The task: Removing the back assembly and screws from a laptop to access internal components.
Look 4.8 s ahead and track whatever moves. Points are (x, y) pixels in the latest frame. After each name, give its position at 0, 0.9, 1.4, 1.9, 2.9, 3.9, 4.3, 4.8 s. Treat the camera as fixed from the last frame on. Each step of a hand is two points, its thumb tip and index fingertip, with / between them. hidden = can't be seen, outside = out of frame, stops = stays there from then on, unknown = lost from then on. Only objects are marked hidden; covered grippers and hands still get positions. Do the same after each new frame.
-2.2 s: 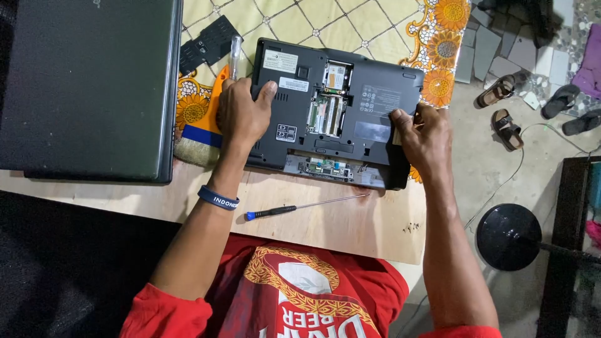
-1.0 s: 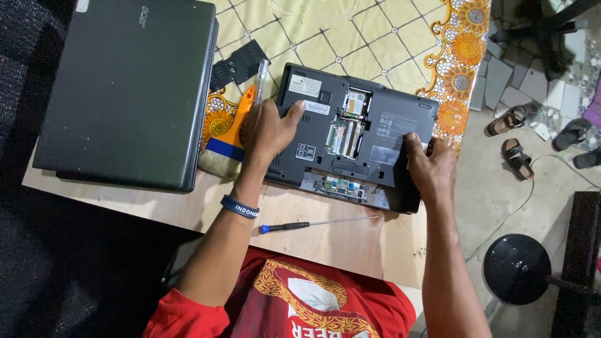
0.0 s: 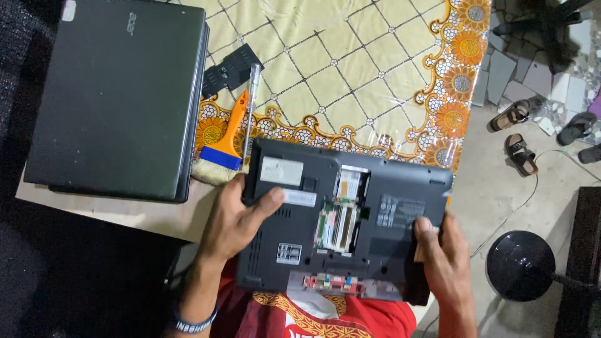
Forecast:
black laptop bottom assembly: (344, 221) (353, 191) (357, 183) (360, 175) (354, 174) (347, 167) (352, 170) (355, 167)
laptop top half with palmrest frame: (336, 284) (355, 238) (352, 228) (353, 219) (340, 213) stops
left hand: (279, 198)/(268, 194) (292, 158)/(280, 161) (303, 149)/(285, 155) (305, 133)/(286, 135) (298, 129)/(274, 137) (284, 137)/(274, 150) (294, 136)/(270, 141) (299, 126)/(275, 128)
right hand: (423, 225)/(424, 210) (420, 177)/(442, 158) (422, 182)/(433, 193) (430, 172)/(437, 184) (440, 177)/(438, 169) (446, 167)/(456, 181) (433, 174)/(444, 176) (432, 174)/(446, 164)

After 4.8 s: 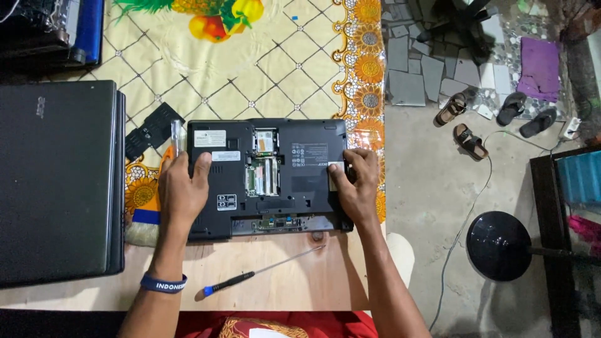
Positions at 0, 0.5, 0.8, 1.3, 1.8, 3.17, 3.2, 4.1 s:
laptop top half with palmrest frame: (280, 223) (280, 223) (280, 223) (280, 223) (280, 223) (280, 223) (280, 223) (305, 231)
left hand: (207, 155)/(195, 163) (209, 160)/(194, 170) (208, 151)/(194, 168) (207, 153)/(195, 172) (204, 154)/(194, 175) (210, 150)/(196, 168) (210, 150)/(196, 168) (201, 187)/(214, 195)
right hand: (331, 165)/(340, 154) (329, 164)/(337, 154) (331, 161)/(339, 152) (331, 157)/(334, 152) (331, 154)/(334, 149) (336, 153)/(342, 139) (336, 153)/(343, 139) (339, 142)/(347, 152)

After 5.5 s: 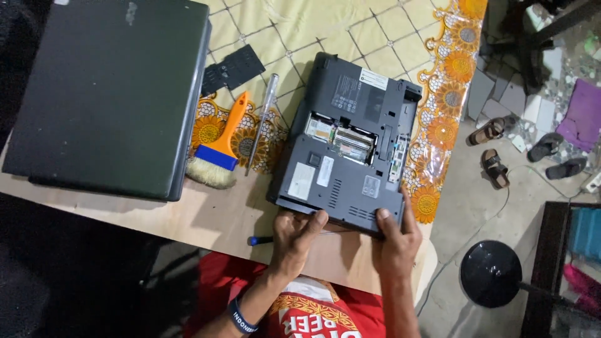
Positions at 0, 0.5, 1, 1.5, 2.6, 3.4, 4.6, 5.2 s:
black laptop bottom assembly: (346, 143) (376, 129) (367, 125) (366, 116) (374, 113) (377, 114) (361, 110) (363, 109)
laptop top half with palmrest frame: (398, 158) (325, 137) (322, 131) (326, 124) (326, 122) (330, 121) (314, 121) (319, 116)
left hand: (322, 218)/(311, 238) (318, 173)/(334, 186) (324, 173)/(332, 177) (330, 171)/(337, 166) (328, 186)/(338, 182) (335, 193)/(330, 198) (319, 190)/(328, 152) (345, 196)/(329, 195)
right hand: (385, 216)/(399, 188) (438, 174)/(444, 148) (422, 159)/(431, 141) (391, 137)/(418, 121) (408, 118)/(414, 120) (410, 118)/(417, 115) (399, 115)/(405, 112) (397, 113)/(401, 120)

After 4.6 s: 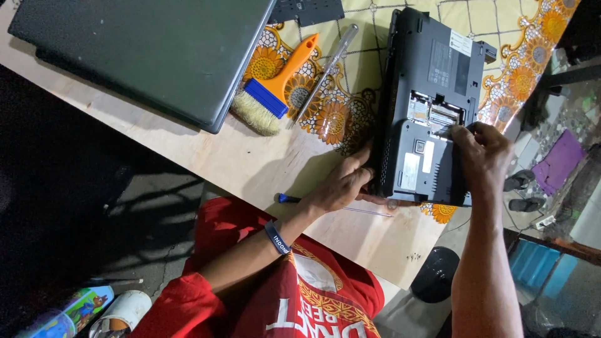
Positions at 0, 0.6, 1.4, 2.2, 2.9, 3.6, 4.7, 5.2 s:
black laptop bottom assembly: (434, 111) (432, 110) (427, 110) (428, 111) (426, 113) (425, 116) stops
laptop top half with palmrest frame: (383, 103) (381, 102) (380, 104) (380, 103) hidden hidden hidden (475, 115)
left hand: (368, 174)/(387, 140) (382, 190)/(366, 183) (379, 168)/(389, 155) (381, 172)/(384, 161) (382, 178)/(379, 164) (379, 178)/(382, 152) (381, 166)/(369, 163) (380, 170)/(381, 157)
right hand: (460, 130)/(463, 129) (458, 127)/(457, 135) (453, 127)/(454, 130) (453, 129)/(458, 128) (448, 127)/(451, 137) (449, 130)/(453, 133) (440, 126)/(451, 135) (435, 122)/(443, 140)

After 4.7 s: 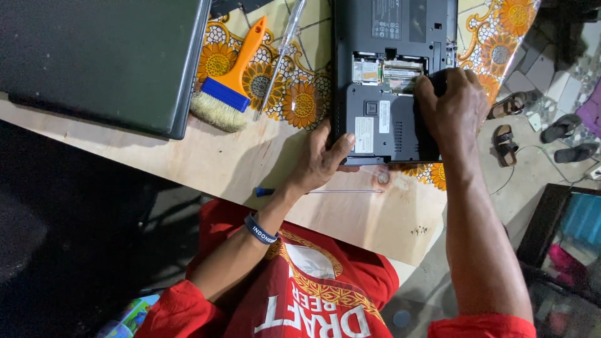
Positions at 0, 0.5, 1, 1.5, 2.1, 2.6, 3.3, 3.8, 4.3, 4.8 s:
black laptop bottom assembly: (394, 71) (395, 74) (394, 76) (399, 76) (393, 77) (395, 73) (404, 66) (418, 75) (410, 75) (408, 81)
laptop top half with palmrest frame: hidden (449, 55) (450, 60) (450, 63) (424, 66) (417, 27) (422, 17) (424, 18) (413, 18) (406, 18)
left hand: (356, 136)/(348, 136) (353, 140)/(358, 127) (355, 140)/(353, 141) (356, 140)/(356, 126) (378, 143)/(361, 139) (406, 155)/(387, 180) (348, 40)/outside (369, 63)/(343, 7) (339, 53)/(318, 21) (335, 61)/(321, 67)
right hand: (424, 79)/(441, 84) (420, 76)/(435, 93) (421, 76)/(439, 95) (444, 87)/(445, 77) (443, 138)/(466, 137) (432, 128)/(466, 109) (434, 125)/(431, 143) (474, 123)/(457, 133) (470, 123)/(461, 133) (473, 126)/(463, 131)

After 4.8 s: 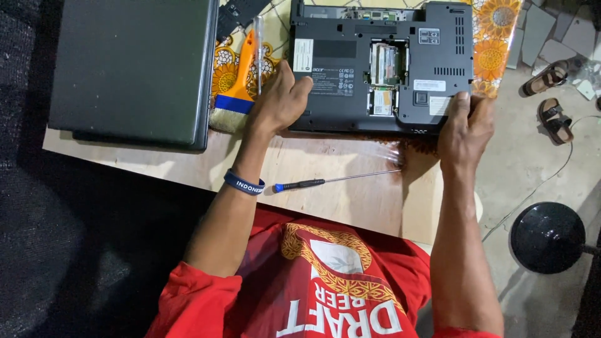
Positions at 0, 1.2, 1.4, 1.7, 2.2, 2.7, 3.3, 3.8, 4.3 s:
black laptop bottom assembly: (379, 71) (379, 73) (376, 73) (377, 66) (379, 64) (378, 72) (387, 74) (390, 79) (397, 87)
laptop top half with palmrest frame: (368, 14) (361, 131) stops
left hand: (303, 77)/(297, 85) (306, 56)/(288, 67) (313, 49)/(290, 56) (314, 54)/(284, 60) (299, 48)/(287, 70) (292, 43)/(275, 58) (286, 35)/(270, 59) (289, 42)/(260, 75) (292, 50)/(276, 75)
right hand: (466, 95)/(460, 103) (466, 97)/(462, 115) (464, 105)/(459, 111) (453, 100)/(455, 108) (457, 94)/(460, 108) (481, 106)/(471, 114) (514, 110)/(497, 113) (513, 131)/(498, 121) (524, 141)/(513, 127)

